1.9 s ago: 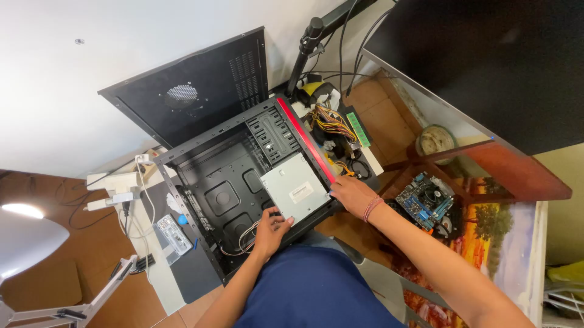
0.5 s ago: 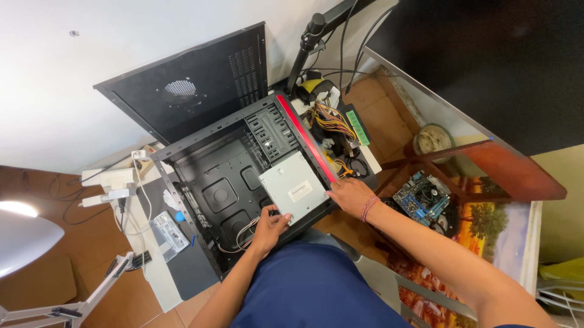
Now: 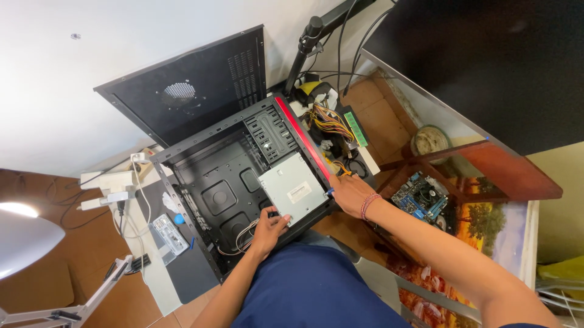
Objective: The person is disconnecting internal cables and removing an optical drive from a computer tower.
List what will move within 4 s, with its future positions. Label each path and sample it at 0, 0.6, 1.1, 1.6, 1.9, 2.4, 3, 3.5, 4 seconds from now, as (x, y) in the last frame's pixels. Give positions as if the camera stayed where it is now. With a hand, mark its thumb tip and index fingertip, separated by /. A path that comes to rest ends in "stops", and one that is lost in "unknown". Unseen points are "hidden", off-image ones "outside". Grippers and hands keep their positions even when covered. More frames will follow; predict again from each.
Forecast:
right hand: (333, 194)/(336, 184) (329, 200)/(334, 195) (328, 197)/(334, 192) (330, 200)/(335, 196) (334, 199)/(337, 193) (331, 204)/(335, 198) stops

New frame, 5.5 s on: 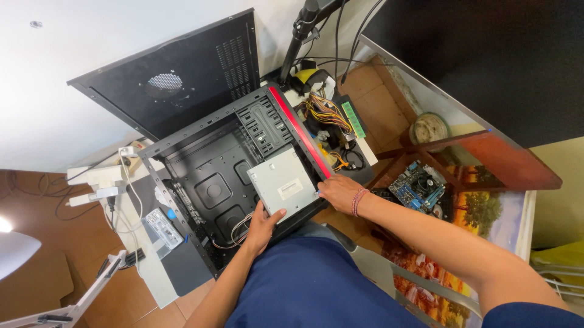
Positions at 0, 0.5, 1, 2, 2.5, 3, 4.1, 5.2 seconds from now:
silver optical drive: (283, 186) (282, 185) (284, 185) (282, 183) (280, 184) (291, 174) (328, 165) (338, 153)
small blue-handled screwdriver: hidden hidden hidden (344, 171) (341, 183) (349, 162) (355, 150) (351, 135)
left hand: (284, 210)/(276, 195) (284, 210)/(276, 194) (284, 209)/(277, 195) (282, 209)/(275, 192) (281, 215)/(274, 194) (303, 208)/(287, 186) (349, 198)/(324, 189) (351, 186)/(326, 170)
right hand: (321, 195)/(328, 193) (319, 194)/(327, 192) (320, 193)/(327, 192) (339, 172)/(341, 170) (334, 189)/(331, 188) (336, 174)/(330, 169) (347, 174)/(335, 137) (351, 146)/(326, 128)

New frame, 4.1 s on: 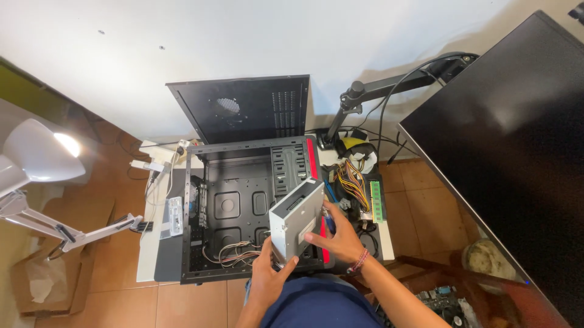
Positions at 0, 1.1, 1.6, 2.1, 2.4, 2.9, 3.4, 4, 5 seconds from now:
silver optical drive: (297, 219) (309, 213) (308, 216) (306, 221) (314, 210) (305, 211) (262, 234) (213, 239) (171, 245)
small blue-handled screwdriver: (328, 220) (330, 204) hidden hidden hidden hidden hidden (255, 207) (245, 195)
left hand: (295, 258)/(282, 237) (302, 248)/(289, 220) (308, 250)/(291, 221) (314, 253)/(294, 216) (298, 231)/(274, 205) (288, 219)/(281, 203) (247, 222)/(260, 222) (195, 225)/(216, 224) (149, 234)/(171, 230)
right hand: (307, 236)/(320, 200) (318, 212)/(316, 188) (322, 203)/(316, 191) (313, 221)/(310, 196) (330, 199)/(306, 198) (336, 196)/(310, 195) (278, 216)/(263, 224) (248, 219)/(250, 216) (245, 206)/(247, 188)

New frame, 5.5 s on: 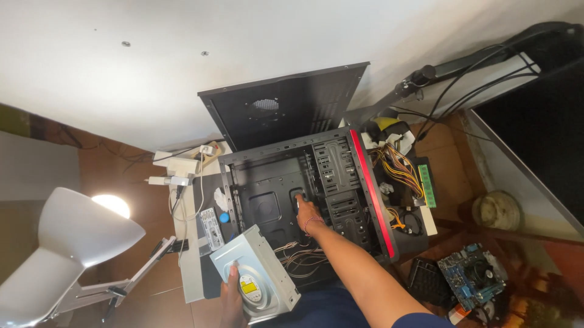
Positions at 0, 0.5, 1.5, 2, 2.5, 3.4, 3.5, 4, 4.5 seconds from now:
silver optical drive: (255, 275) (257, 264) (320, 248) (359, 245) (434, 222) (405, 148) (401, 146) (385, 138) (372, 140)
small blue-handled screwdriver: (297, 204) (302, 206) (312, 211) stops
left hand: (232, 269)/(242, 259) (237, 258)/(249, 250) (311, 243)/(309, 232) (333, 239)/(340, 236) (344, 239)/(343, 232) (378, 225)/(372, 219) (376, 226)/(371, 220) (368, 234)/(362, 231) (355, 243)/(351, 239)
right hand: (301, 214)/(297, 195) (287, 211)/(290, 200) (345, 240)/(354, 231) (393, 240)/(395, 233) (475, 219)/(479, 217) (418, 146)/(437, 136) (413, 144)/(432, 133) (388, 140)/(407, 125) (372, 141)/(386, 126)

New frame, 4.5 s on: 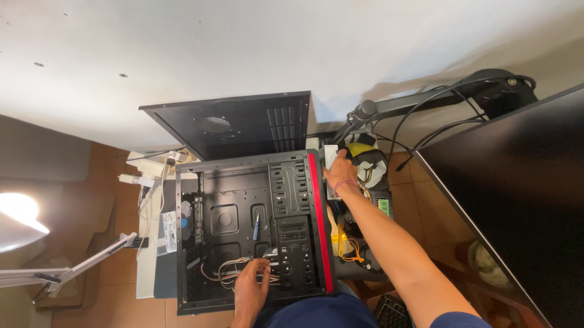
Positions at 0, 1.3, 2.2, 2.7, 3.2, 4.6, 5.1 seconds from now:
small blue-handled screwdriver: (256, 228) (256, 228) (256, 228) (256, 228) (256, 228) (259, 219) (250, 217)
left hand: (269, 269)/(267, 263) (264, 265)/(261, 260) (265, 273)/(262, 268) (260, 276)/(259, 270) (234, 272)/(234, 264) (209, 272)/(207, 268) (209, 272)/(207, 268)
right hand: (323, 169)/(342, 157) (326, 179)/(339, 160) (330, 184)/(337, 172) (276, 240)/(276, 236) (248, 253)/(249, 249) (249, 231)/(257, 221) (244, 227)/(248, 219)

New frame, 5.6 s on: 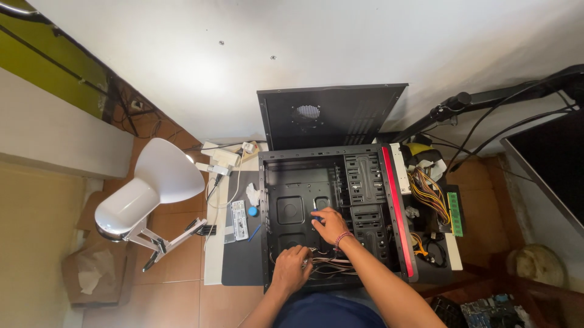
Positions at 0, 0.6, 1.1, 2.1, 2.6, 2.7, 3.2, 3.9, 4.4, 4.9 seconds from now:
small blue-handled screwdriver: (318, 214) (324, 222) (336, 237) (374, 278) (406, 267) (409, 264) (411, 266) (392, 258) (367, 248) (352, 247)
left hand: (310, 260)/(308, 257) (311, 266)/(309, 263) (314, 268)/(313, 265) (362, 269)/(358, 264) (388, 273)/(385, 269) (392, 276)/(389, 272) (403, 284)/(397, 281) (383, 275)/(374, 269) (354, 263)/(346, 257) (337, 260)/(331, 253)
right hand: (313, 221)/(313, 214) (321, 231)/(322, 223) (337, 249)/(336, 241) (382, 287)/(378, 281) (406, 267)/(403, 259) (409, 265)/(405, 258) (408, 269)/(404, 261) (391, 261)/(388, 252) (365, 252)/(363, 245) (350, 250)/(349, 244)

